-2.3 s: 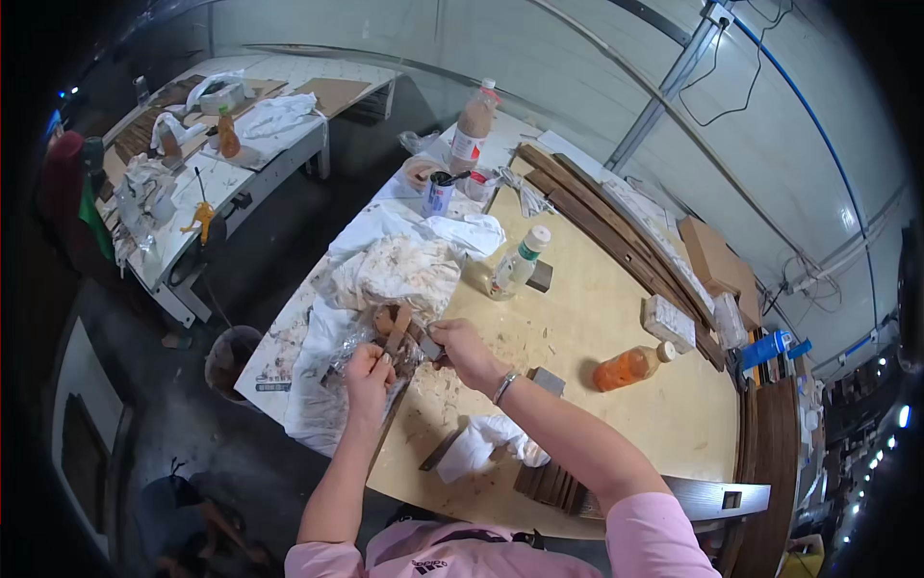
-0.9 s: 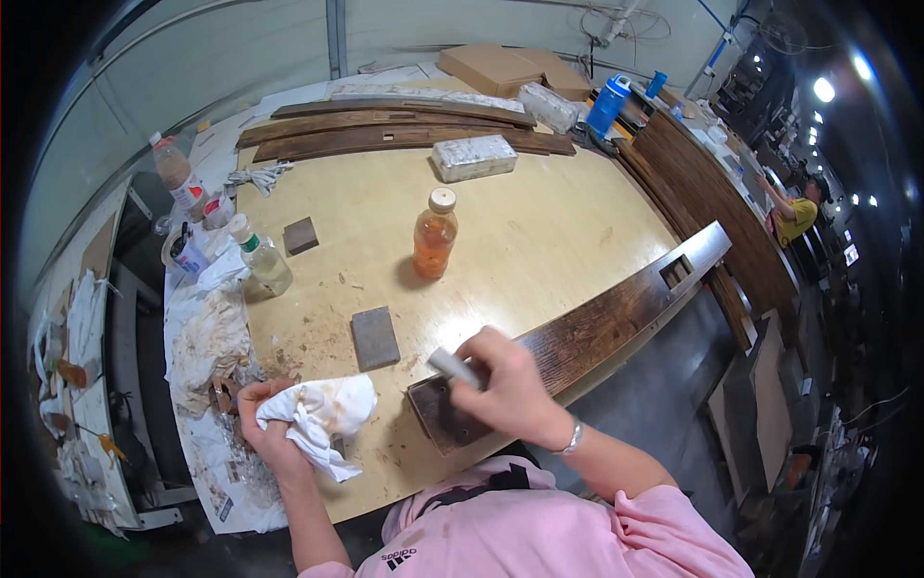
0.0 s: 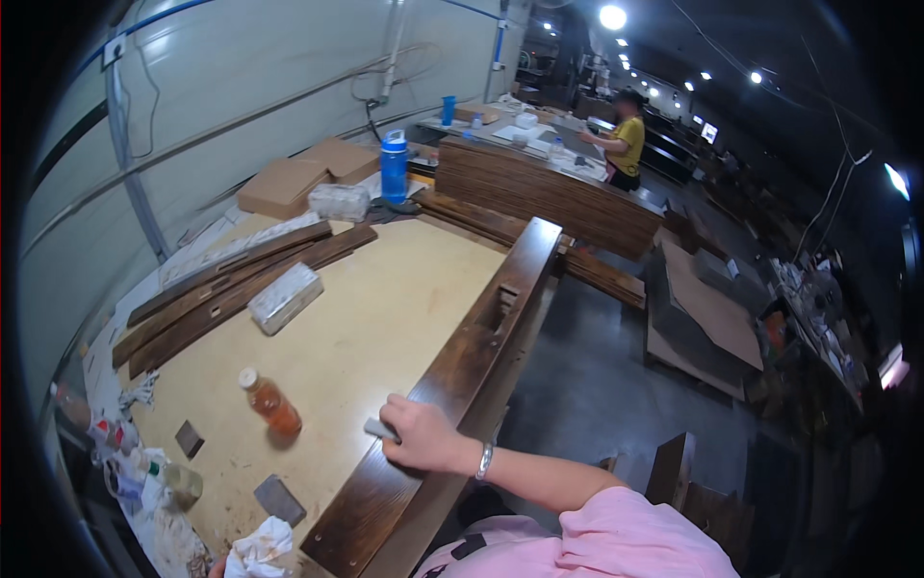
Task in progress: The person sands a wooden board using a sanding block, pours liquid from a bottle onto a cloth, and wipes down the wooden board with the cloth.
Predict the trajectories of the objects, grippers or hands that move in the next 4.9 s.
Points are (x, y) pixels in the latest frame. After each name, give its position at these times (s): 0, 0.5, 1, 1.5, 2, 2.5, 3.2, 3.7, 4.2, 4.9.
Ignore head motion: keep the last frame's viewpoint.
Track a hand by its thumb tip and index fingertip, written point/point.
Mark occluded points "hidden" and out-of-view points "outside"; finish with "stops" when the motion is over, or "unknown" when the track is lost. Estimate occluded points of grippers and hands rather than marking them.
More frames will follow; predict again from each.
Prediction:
white cloth: (260, 551) (313, 509) (440, 391) (445, 379) (511, 261) (484, 336) (367, 480) (315, 551) (320, 514) (387, 433)
gray sanding block with brown edge: (381, 431) (476, 292) (487, 276) (533, 211) (517, 238) stops
left hand: outside/(220, 556) (308, 561)/(259, 545) (413, 430)/(392, 413) (427, 419)/(385, 389) (509, 292)/(497, 268) (462, 341)/(449, 318) (349, 480)/(332, 469) (284, 546)/(259, 533) (324, 539)/(296, 541) (377, 466)/(369, 467)
right hand: (388, 438)/(392, 424) (478, 298)/(484, 293) (490, 281)/(491, 273) (533, 215)/(536, 215) (522, 240)/(518, 239) (521, 235)/(518, 234) stops

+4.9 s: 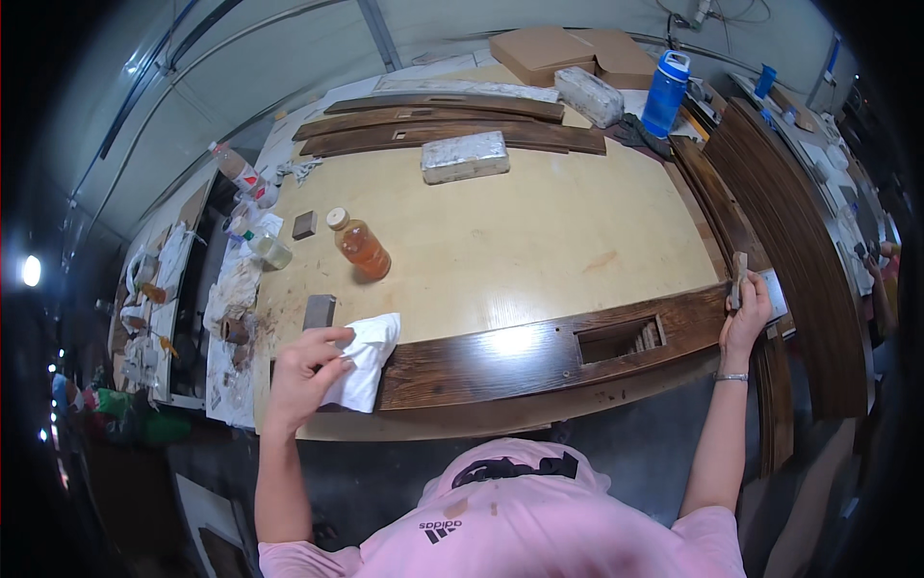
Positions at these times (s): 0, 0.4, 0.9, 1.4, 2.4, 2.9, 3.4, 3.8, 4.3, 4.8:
white cloth: (364, 358) (363, 341) (511, 339) (637, 296) (598, 285) (674, 293) (728, 278) (718, 275) (693, 240) (668, 279)
gray sanding block with brown edge: (738, 279) (737, 279) (732, 281) (729, 278) (735, 261) (741, 287) (743, 298) (742, 294) (754, 290) (741, 265)
left hand: (351, 370)/(346, 364) (339, 312)/(341, 315) (542, 329)/(536, 322) (663, 303)/(651, 302) (610, 274)/(610, 268) (681, 286)/(675, 280) (736, 276)/(717, 277) (729, 272)/(706, 277) (703, 193)/(704, 193) (684, 266)/(690, 251)
right hand: (745, 277)/(741, 269) (745, 276)/(740, 270) (738, 278)/(733, 274) (732, 277)/(730, 274) (737, 272)/(735, 271) (743, 299)/(743, 289) (746, 314)/(747, 297) (744, 310)/(746, 294) (755, 299)/(754, 290) (745, 272)/(742, 261)

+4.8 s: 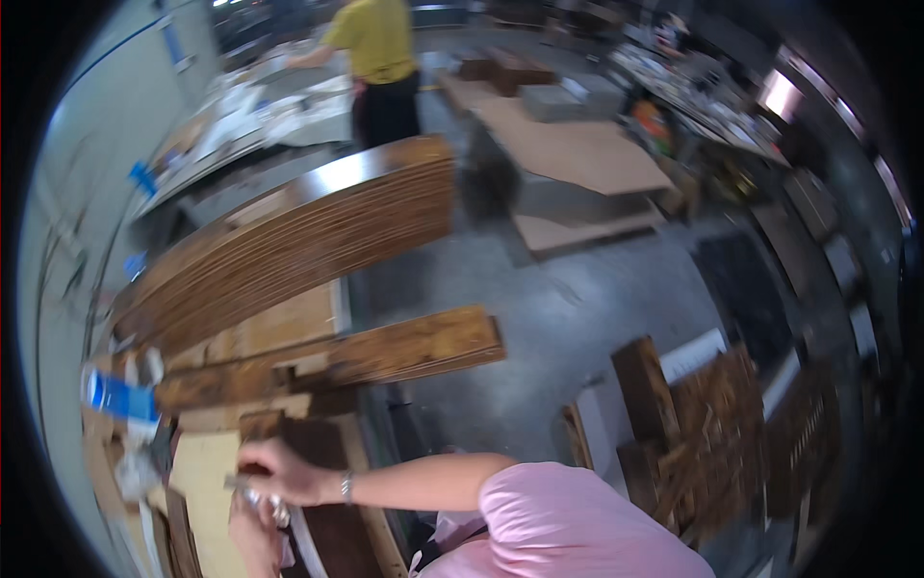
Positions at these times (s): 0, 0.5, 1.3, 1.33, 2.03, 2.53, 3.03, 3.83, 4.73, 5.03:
white cloth: (277, 520) (287, 536) (304, 561) outside outside outside outside outside outside outside
gray sanding block with brown edge: (240, 483) (245, 422) (257, 460) (256, 460) (288, 455) (306, 423) (305, 386) outside outside outside
left hand: (261, 503)/(248, 483) (252, 408)/(252, 409) (288, 557)/(298, 557) (297, 575)/(305, 574) outside outside outside outside outside outside
right hand: (245, 483)/(237, 471) (225, 468)/(245, 463) (267, 465)/(259, 457) (267, 464)/(259, 456) (298, 465)/(288, 456) (316, 434)/(308, 424) (314, 402)/(300, 388) outside outside outside

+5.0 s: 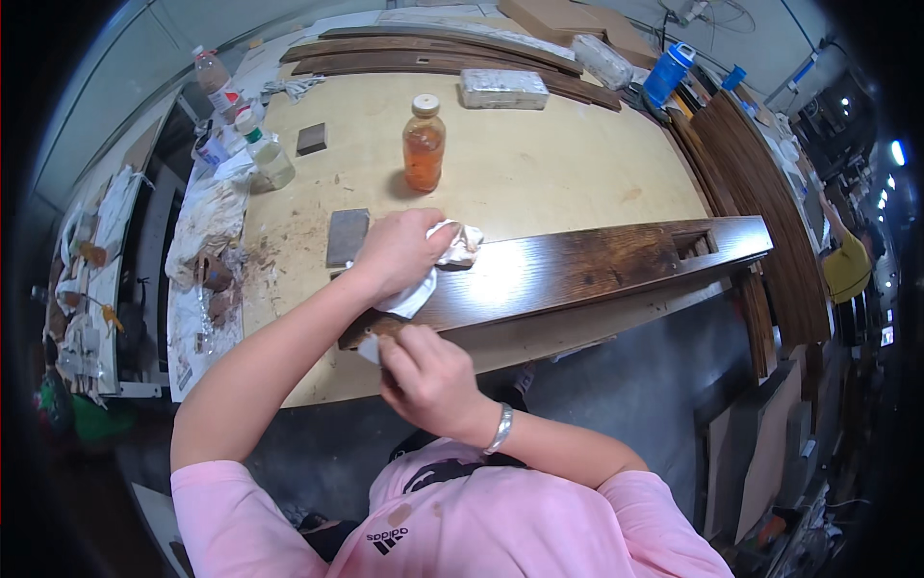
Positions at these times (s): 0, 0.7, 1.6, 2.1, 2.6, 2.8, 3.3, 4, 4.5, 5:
white cloth: (437, 260) (470, 266) (434, 270) (505, 274) (548, 280) (424, 290) (627, 269) (635, 287) (576, 283) (578, 259)
gray sanding block with brown edge: (375, 348) (568, 321) (364, 193) (449, 190) (438, 202) (443, 206) (427, 207) (432, 212) (436, 212) (428, 217)
left hand: (454, 227)/(441, 233) (483, 257)/(483, 217) (366, 219)/(381, 206) (435, 205)/(445, 217) (430, 224)/(436, 225) (433, 231)/(432, 230) (421, 231)/(423, 227) (425, 234)/(425, 230) (431, 238)/(433, 225) (421, 240)/(421, 232)
right hand: (395, 368)/(386, 341) (569, 335)/(573, 301) (390, 335)/(401, 307) (455, 334)/(448, 308) (491, 331)/(492, 313) (412, 343)/(414, 324) (636, 271)/(651, 265) (629, 271)/(642, 273) (554, 293)/(554, 299) (540, 293)/(545, 264)

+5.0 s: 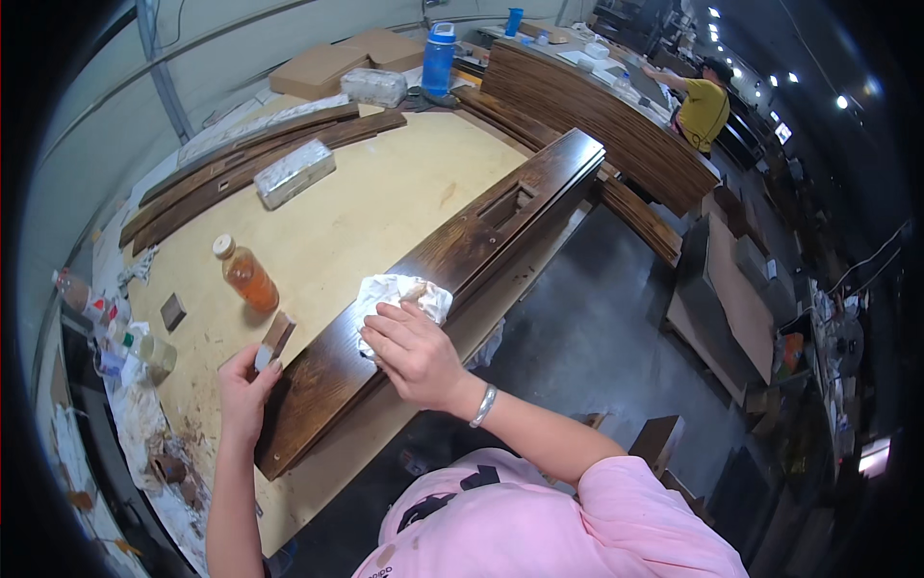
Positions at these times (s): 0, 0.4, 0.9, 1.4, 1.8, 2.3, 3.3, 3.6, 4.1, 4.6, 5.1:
white cloth: (400, 302) (569, 204) (523, 182) (513, 211) (552, 167) (550, 180) (570, 188) (590, 174) (557, 187) (593, 157) (536, 179)
gray sanding block with brown edge: (273, 341) (257, 321) (380, 243) (372, 254) (372, 255) (374, 256) (380, 258) (381, 259) (375, 264) (389, 256) (386, 258)
left hand: (278, 363)/(276, 355) (271, 341)/(271, 338) (393, 257)/(381, 251) (385, 270)/(372, 263) (385, 271)/(373, 261) (384, 272)/(372, 263) (388, 274)/(375, 261) (388, 273)/(375, 262) (383, 279)/(370, 268) (395, 270)/(383, 260) (395, 273)/(384, 265)
right hand: (386, 349)/(374, 325) (521, 217)/(513, 197) (487, 215)/(491, 216) (497, 253)/(489, 231) (538, 170)/(535, 165) (519, 192)/(520, 186) (567, 176)/(577, 173) (590, 164)/(598, 165) (545, 199)/(551, 192) (572, 143)/(569, 135) (517, 191)/(507, 178)

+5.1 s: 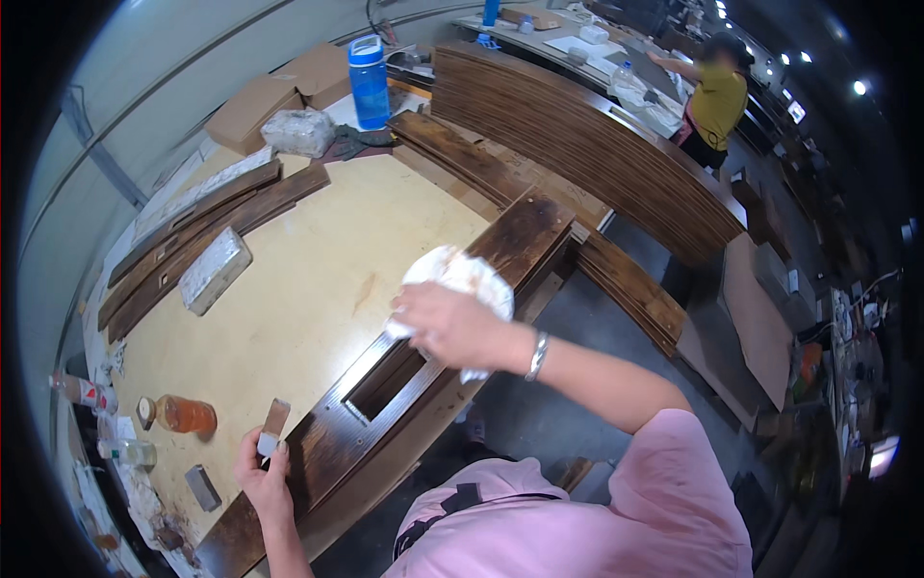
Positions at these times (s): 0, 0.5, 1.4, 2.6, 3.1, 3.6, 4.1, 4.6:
white cloth: (455, 292) (591, 205) (567, 228) (568, 214) (536, 222) (322, 355) (266, 416) (238, 395)
gray sanding block with brown edge: (273, 426) (275, 426) (271, 425) (283, 423) (183, 565) hidden hidden hidden
left hand: (283, 444)/(273, 432) (283, 441)/(273, 430) (280, 441)/(270, 429) (292, 441)/(278, 427) (195, 563)/(188, 563) (208, 573)/(199, 572) (242, 447)/(236, 436) (186, 433)/(188, 429)
right hand: (425, 317)/(412, 297) (575, 175)/(575, 173) (545, 210)/(542, 192) (549, 183)/(546, 170) (517, 214)/(505, 202) (272, 285)/(278, 295) (218, 339)/(219, 359) (286, 338)/(247, 298)

